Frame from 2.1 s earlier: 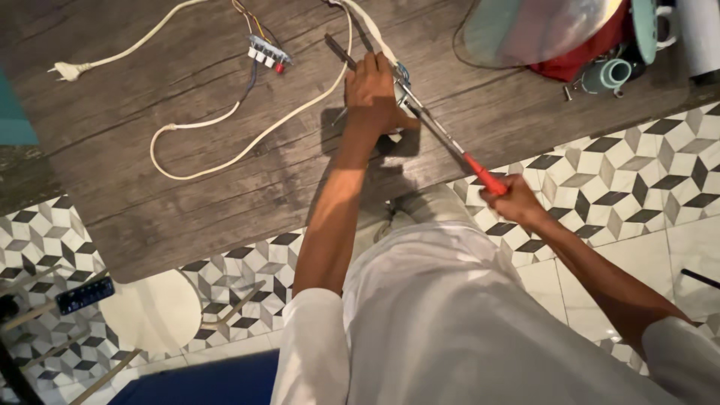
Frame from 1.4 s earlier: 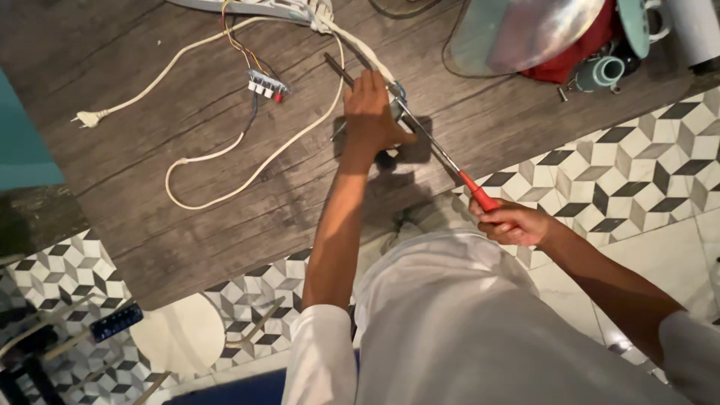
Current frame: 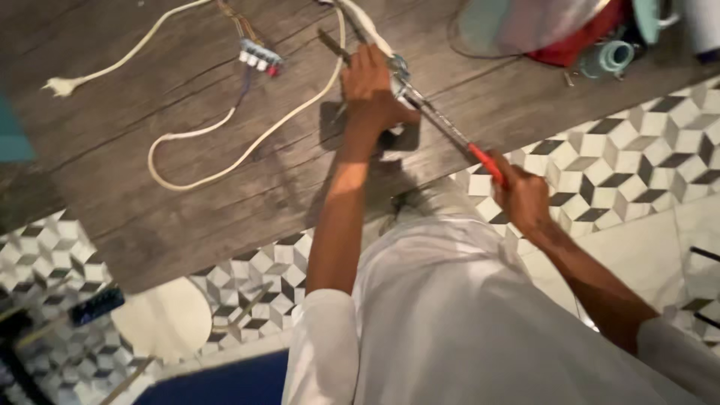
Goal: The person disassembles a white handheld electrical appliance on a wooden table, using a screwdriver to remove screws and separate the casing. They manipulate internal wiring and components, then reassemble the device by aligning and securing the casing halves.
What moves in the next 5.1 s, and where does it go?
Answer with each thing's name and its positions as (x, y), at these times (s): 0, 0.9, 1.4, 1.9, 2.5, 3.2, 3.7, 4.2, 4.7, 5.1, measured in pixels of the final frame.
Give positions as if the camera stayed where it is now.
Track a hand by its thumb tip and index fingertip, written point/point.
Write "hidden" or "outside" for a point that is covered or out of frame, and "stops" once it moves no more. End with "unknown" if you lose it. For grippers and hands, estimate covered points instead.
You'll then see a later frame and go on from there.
long red-handled screwdriver: (461, 139) (454, 162) (497, 157) (462, 126) (430, 139) (470, 149) (453, 164) (446, 172) (452, 168) (449, 166)
grey metal fan motor: (396, 88) (404, 103) (392, 94) (367, 90) (355, 128) (392, 104) (397, 114) stops
left hand: (416, 116)/(373, 45) (417, 133)/(388, 62) (417, 126)/(381, 62) (390, 107)/(336, 64) (371, 170)/(333, 118) (414, 151)/(346, 112) (422, 134)/(388, 71) (424, 132)/(397, 82) stops
right hand: (485, 194)/(484, 171) (473, 205)/(475, 173) (509, 212)/(502, 192) (469, 177)/(464, 157) (443, 186)/(440, 163) (482, 191)/(479, 170) (483, 215)/(476, 187) (472, 219)/(466, 193) (476, 216)/(479, 189) (474, 211)/(471, 186)

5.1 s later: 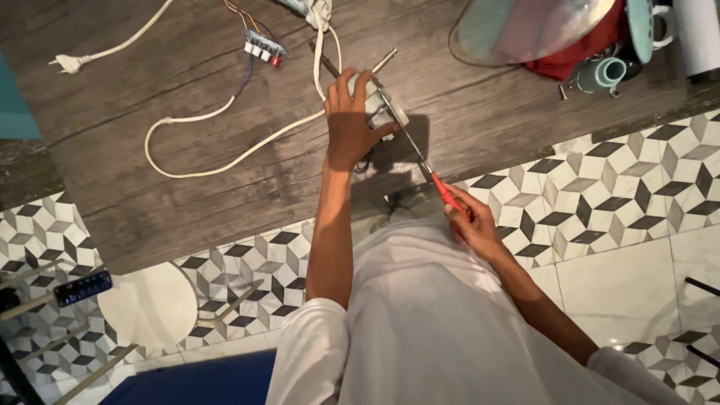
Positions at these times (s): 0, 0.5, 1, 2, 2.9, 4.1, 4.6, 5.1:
long red-handled screwdriver: (425, 163) (429, 159) (431, 159) (434, 166) (433, 163) (439, 162) (441, 156) (446, 155)
grey metal fan motor: (375, 105) (371, 103) (370, 102) (369, 109) (368, 119) stops
left hand: (397, 131)/(371, 74) (395, 132)/(368, 74) (394, 129)/(367, 71) (373, 77)/(368, 70) (368, 90)/(366, 77) (371, 89)/(369, 79) (369, 87)/(366, 78) (364, 92)/(365, 84)
right hand: (447, 208)/(446, 184) (470, 202)/(443, 195) (456, 206)/(448, 190) (471, 220)/(449, 198) (462, 218)/(457, 204) (469, 207)/(462, 199) (474, 194)/(477, 175) (485, 201)/(484, 183)

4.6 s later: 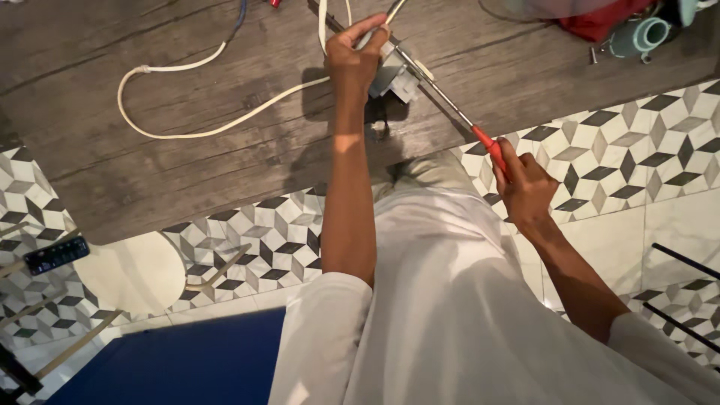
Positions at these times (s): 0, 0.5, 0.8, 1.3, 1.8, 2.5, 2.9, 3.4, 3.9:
long red-handled screwdriver: (462, 116) (467, 115) (469, 125) (472, 123) (473, 120) (484, 123) (455, 147) (449, 142) (446, 142)
grey metal fan motor: (386, 70) (382, 70) (384, 74) (387, 73) (386, 73) (389, 74) (395, 56) stops
left hand: (385, 29)/(381, 17) (379, 35)/(380, 25) (386, 41)/(387, 26) (385, 40)/(386, 34) (385, 39)/(386, 31) (385, 43)/(386, 37) (364, 70)/(363, 43) (369, 66)/(364, 42) (369, 65)/(365, 41)
right hand: (495, 161)/(502, 140) (507, 168)/(506, 148) (517, 172)/(502, 156) (507, 171)/(502, 150) (505, 167)/(513, 140) (517, 163)/(525, 138) (492, 193)/(500, 167) (481, 187)/(490, 161) (478, 188)/(487, 164)

